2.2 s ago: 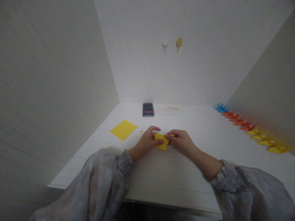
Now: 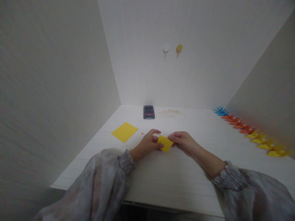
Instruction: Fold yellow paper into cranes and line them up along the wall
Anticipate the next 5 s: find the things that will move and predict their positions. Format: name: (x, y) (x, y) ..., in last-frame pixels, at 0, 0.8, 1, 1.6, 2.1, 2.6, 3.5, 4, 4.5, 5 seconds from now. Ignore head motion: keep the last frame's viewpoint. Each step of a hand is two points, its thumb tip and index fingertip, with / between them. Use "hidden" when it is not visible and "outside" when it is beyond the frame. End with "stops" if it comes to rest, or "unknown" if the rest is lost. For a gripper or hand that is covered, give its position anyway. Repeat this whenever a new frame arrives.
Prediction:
folded yellow origami paper: (165, 143) (166, 145) (165, 143) (163, 138) (162, 148) (162, 148) (164, 147) (163, 149) stops
left hand: (166, 146)/(160, 134) (164, 140)/(158, 130) (162, 137)/(156, 128) (163, 138)/(161, 137) (159, 149)/(160, 151) (153, 155)/(157, 158) (157, 154)/(162, 155) (156, 155)/(158, 160) stops
right hand: (168, 136)/(169, 140) (166, 141)/(165, 136) (166, 140)/(166, 136) (168, 139)/(166, 140) (166, 148)/(164, 150) (167, 156)/(164, 155) (169, 155)/(169, 157) (169, 153)/(167, 155) (167, 147)/(166, 151) (167, 148)/(166, 151)

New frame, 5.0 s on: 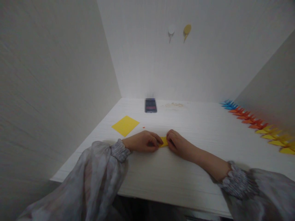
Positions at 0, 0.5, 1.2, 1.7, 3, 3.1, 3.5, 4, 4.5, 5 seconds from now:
left hand: (158, 149)/(158, 152) (163, 145)/(162, 146) (163, 147)/(161, 146) (163, 147)/(162, 146) (164, 146)/(167, 148) (164, 146)/(167, 148) (164, 146)/(166, 148) (163, 146)/(165, 147) (163, 146)/(166, 147) (163, 145)/(163, 145)

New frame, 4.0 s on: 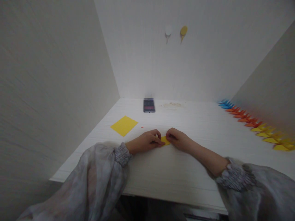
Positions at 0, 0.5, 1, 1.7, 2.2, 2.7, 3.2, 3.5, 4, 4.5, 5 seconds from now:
folded yellow origami paper: (165, 141) (164, 141) (163, 141) (164, 143) (162, 141) (163, 141) (164, 142) (164, 141) (167, 142) (171, 144) (171, 147)
left hand: (162, 146)/(165, 147) (162, 146)/(166, 147) (163, 145)/(163, 145) (164, 145)/(163, 143) (161, 147)/(161, 139) (159, 147)/(161, 139) (159, 147)/(161, 139) (159, 146)/(161, 138) (160, 142)/(162, 135) (163, 141)/(165, 142) (164, 147)/(166, 145)
right hand: (169, 138)/(167, 139) (167, 140)/(167, 140) (166, 140)/(166, 140) (166, 140)/(165, 140) (167, 140)/(166, 141) (167, 139)/(168, 140) (170, 142)/(167, 139) (168, 138)/(164, 135) (169, 144)/(168, 137) (170, 143)/(170, 140) (170, 139)/(168, 140)

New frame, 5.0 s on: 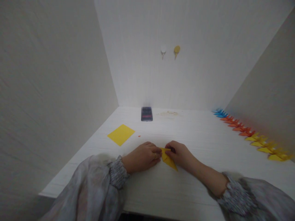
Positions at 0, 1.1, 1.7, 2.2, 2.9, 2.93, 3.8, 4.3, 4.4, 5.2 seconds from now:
right hand: (168, 151)/(165, 151) (169, 157)/(162, 156) (167, 157)/(163, 158) (169, 160)/(164, 160) (171, 163)/(163, 159) (171, 163)/(163, 160) (175, 163)/(163, 155) (181, 168)/(170, 165) (180, 168)/(171, 165) (174, 166)/(164, 161)

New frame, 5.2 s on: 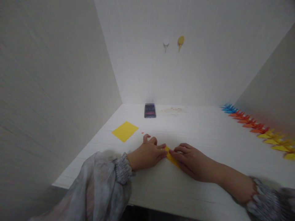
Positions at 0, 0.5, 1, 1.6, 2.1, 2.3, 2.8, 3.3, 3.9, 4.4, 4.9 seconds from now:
folded yellow origami paper: (171, 157) (169, 155) (169, 156) (172, 159) (172, 147) (169, 142) (166, 138) (168, 139) (169, 142) stops
left hand: (167, 156)/(168, 155) (162, 147)/(165, 145) (165, 150)/(168, 147) (165, 145)/(167, 145) (172, 150)/(168, 138) (166, 141)/(164, 132) (166, 133)/(162, 135) (167, 136)/(163, 131) (168, 138)/(166, 133) stops
right hand: (179, 163)/(169, 157) (179, 166)/(168, 159) (179, 166)/(168, 159) (175, 159)/(171, 159) (176, 141)/(174, 145) (174, 137)/(172, 139) (172, 136)/(173, 129) (173, 137)/(175, 132) (172, 138)/(175, 133) (173, 139)/(174, 130) (171, 142)/(172, 137)

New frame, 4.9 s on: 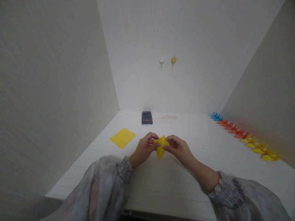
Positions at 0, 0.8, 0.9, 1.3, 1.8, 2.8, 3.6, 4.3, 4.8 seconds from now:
folded yellow origami paper: (161, 147) (163, 145) (162, 145) (162, 144) (162, 145) (163, 143) (166, 143) (165, 145) (164, 144)
left hand: (161, 144)/(158, 140) (163, 148)/(159, 145) (163, 149)/(159, 146) (160, 148)/(158, 146) (161, 146)/(159, 144) (161, 149)/(162, 140) (162, 146)/(162, 142) (163, 147)/(165, 147) (162, 143)/(163, 146)
right hand: (163, 147)/(165, 143) (164, 149)/(164, 146) (164, 150)/(165, 147) (165, 149)/(164, 147) (166, 147)/(166, 145) (162, 149)/(160, 146) (165, 148)/(164, 146) (165, 149)/(161, 151) (164, 150)/(161, 150)

